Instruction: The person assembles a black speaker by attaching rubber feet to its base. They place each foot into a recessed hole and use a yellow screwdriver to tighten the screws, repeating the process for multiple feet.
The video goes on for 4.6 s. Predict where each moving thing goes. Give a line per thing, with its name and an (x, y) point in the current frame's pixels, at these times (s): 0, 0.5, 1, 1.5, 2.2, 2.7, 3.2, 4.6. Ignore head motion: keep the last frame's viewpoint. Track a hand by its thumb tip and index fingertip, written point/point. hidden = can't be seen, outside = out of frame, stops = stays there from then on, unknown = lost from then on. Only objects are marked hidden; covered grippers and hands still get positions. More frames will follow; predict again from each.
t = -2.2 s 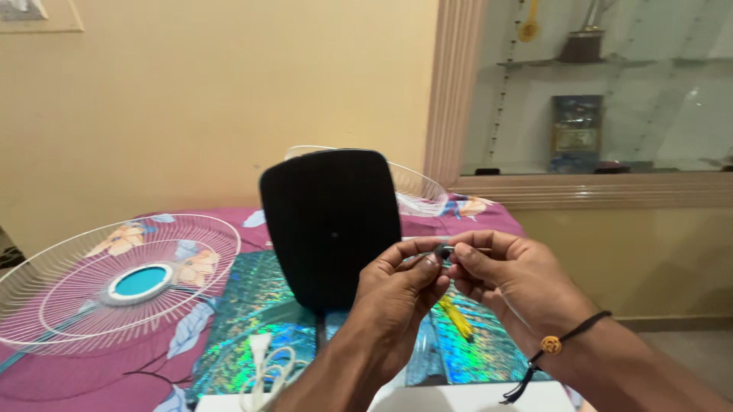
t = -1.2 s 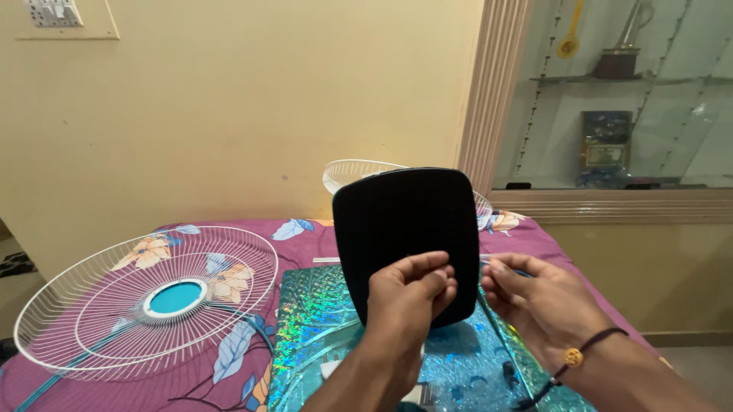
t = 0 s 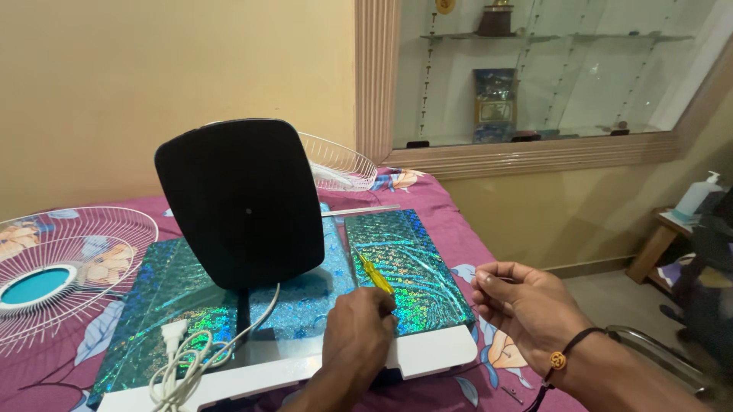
black rubber foot: hidden (349, 252) (227, 185) (192, 174) (202, 178) (197, 167) (239, 147) (277, 125)
small silver screw: (476, 275) (408, 231) (267, 191) (245, 185) (252, 188) hidden hidden hidden
left hand: (393, 322)/(392, 309) (353, 259)/(352, 250) (254, 198)/(256, 191) (233, 189)/(238, 181) (233, 188)/(246, 183) (228, 174)/(240, 171) (251, 155)/(246, 147) (285, 147)/(290, 122)
right hand: (485, 276)/(481, 278) (420, 234)/(415, 233) (278, 190)/(276, 189) (246, 189)/(251, 187) (253, 185)/(253, 186) (252, 172)/(249, 182) (290, 155)/(286, 163) (309, 138)/(318, 140)

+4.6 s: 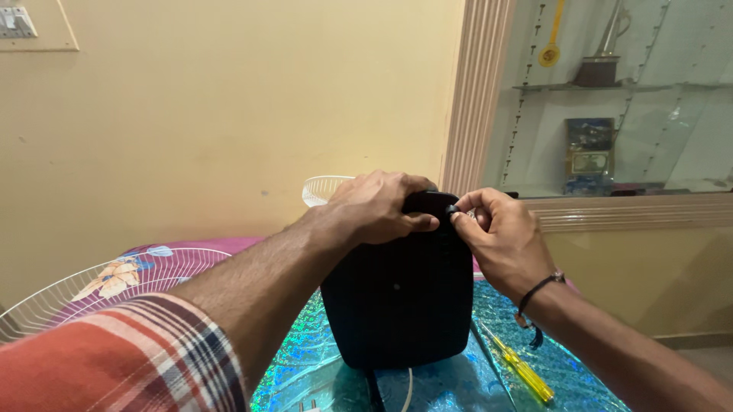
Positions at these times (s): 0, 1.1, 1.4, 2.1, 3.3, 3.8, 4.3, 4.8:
yellow screwdriver: (518, 365) (518, 365) (518, 365) (518, 365) (505, 356) (535, 311) (489, 202) (478, 208)
left hand: (436, 227)/(432, 195) (434, 227)/(432, 192) (444, 220)/(432, 190) (448, 213)/(432, 194) (440, 213)/(426, 194) (440, 213)/(429, 193) (443, 214)/(427, 193) (442, 226)/(444, 176)
right hand: (457, 215)/(462, 216) (452, 205)/(474, 195) (452, 210)/(460, 204) (478, 222)/(476, 216) (510, 370)/(522, 355) (543, 319)/(540, 330) (463, 218)/(454, 197) (462, 225)/(451, 203)

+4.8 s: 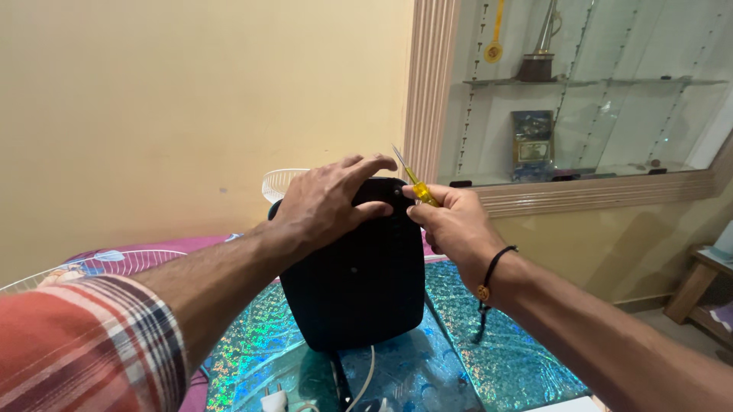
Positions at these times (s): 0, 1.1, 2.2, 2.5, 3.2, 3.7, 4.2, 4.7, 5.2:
yellow screwdriver: (421, 191) (435, 237) (434, 224) (433, 223) (423, 215) (422, 214) (424, 218) (443, 217) (438, 217)
left hand: (391, 211)/(391, 164) (388, 206)/(393, 187) (391, 202)/(395, 184) (389, 202)/(393, 185) (388, 204)/(394, 175) (393, 204)/(396, 176) (390, 200)/(391, 183) stops
right hand: (410, 209)/(400, 189) (434, 234)/(442, 230) (432, 220)/(442, 219) (433, 221)/(444, 222) (426, 210)/(441, 217) (426, 215)/(447, 218) (445, 204)/(449, 216) (450, 222)/(463, 216) (441, 219)/(446, 210)

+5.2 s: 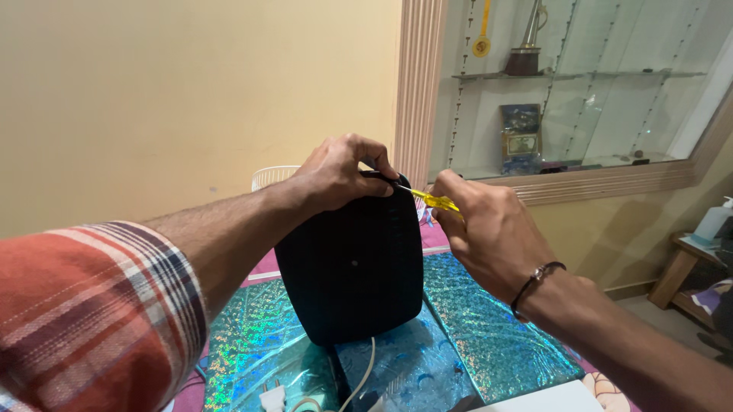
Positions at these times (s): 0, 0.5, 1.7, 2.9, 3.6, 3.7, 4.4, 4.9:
yellow screwdriver: (435, 201) (437, 202) (425, 206) (434, 201) (429, 193) (427, 191) (423, 204) (451, 199)
left hand: (387, 192)/(388, 178) (389, 193)/(390, 179) (390, 191)/(393, 170) (391, 191)/(378, 164) (391, 190)/(377, 165) (391, 190)/(377, 164) (391, 188)/(379, 164) (389, 189)/(379, 173)
right hand: (438, 207)/(443, 198) (444, 209)/(452, 207) (433, 204)/(419, 205) (433, 202)/(447, 200) (422, 193)/(443, 195) (423, 193)/(439, 192) (429, 202)/(443, 206) (440, 198)/(445, 187)

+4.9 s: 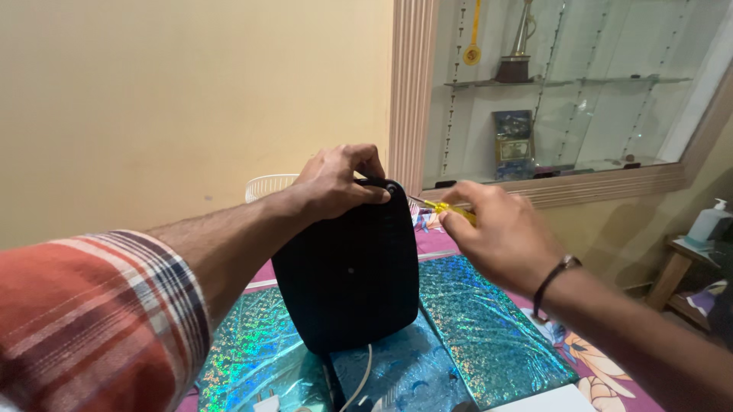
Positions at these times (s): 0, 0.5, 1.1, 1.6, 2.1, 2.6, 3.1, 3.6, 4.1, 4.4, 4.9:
yellow screwdriver: (444, 208) (421, 203) (421, 203) (422, 197) (426, 193) (421, 202) (423, 218) (435, 207) (425, 206) (424, 206) (418, 200)
right hand: (434, 207)/(438, 196) (428, 212)/(422, 194) (426, 207)/(425, 196) (430, 198)/(437, 206) (424, 196)/(427, 190) (424, 199)/(421, 221) (431, 212)/(414, 219) (436, 212)/(436, 201) (436, 215)/(431, 198) (436, 210)/(435, 206) (429, 203)/(434, 212)

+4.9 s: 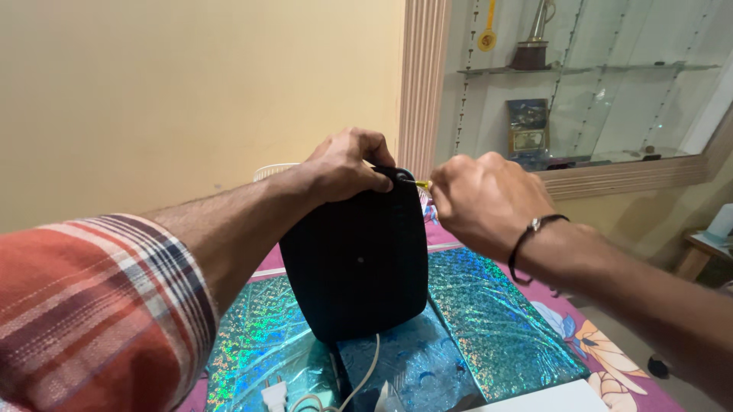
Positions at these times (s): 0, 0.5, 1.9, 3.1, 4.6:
yellow screwdriver: (428, 185) (437, 194) (448, 184) (436, 191) (446, 204)
right hand: (440, 188)/(445, 198) (446, 187)/(432, 202) (463, 197)/(466, 190) (446, 195)/(457, 202) (459, 197)/(437, 214)

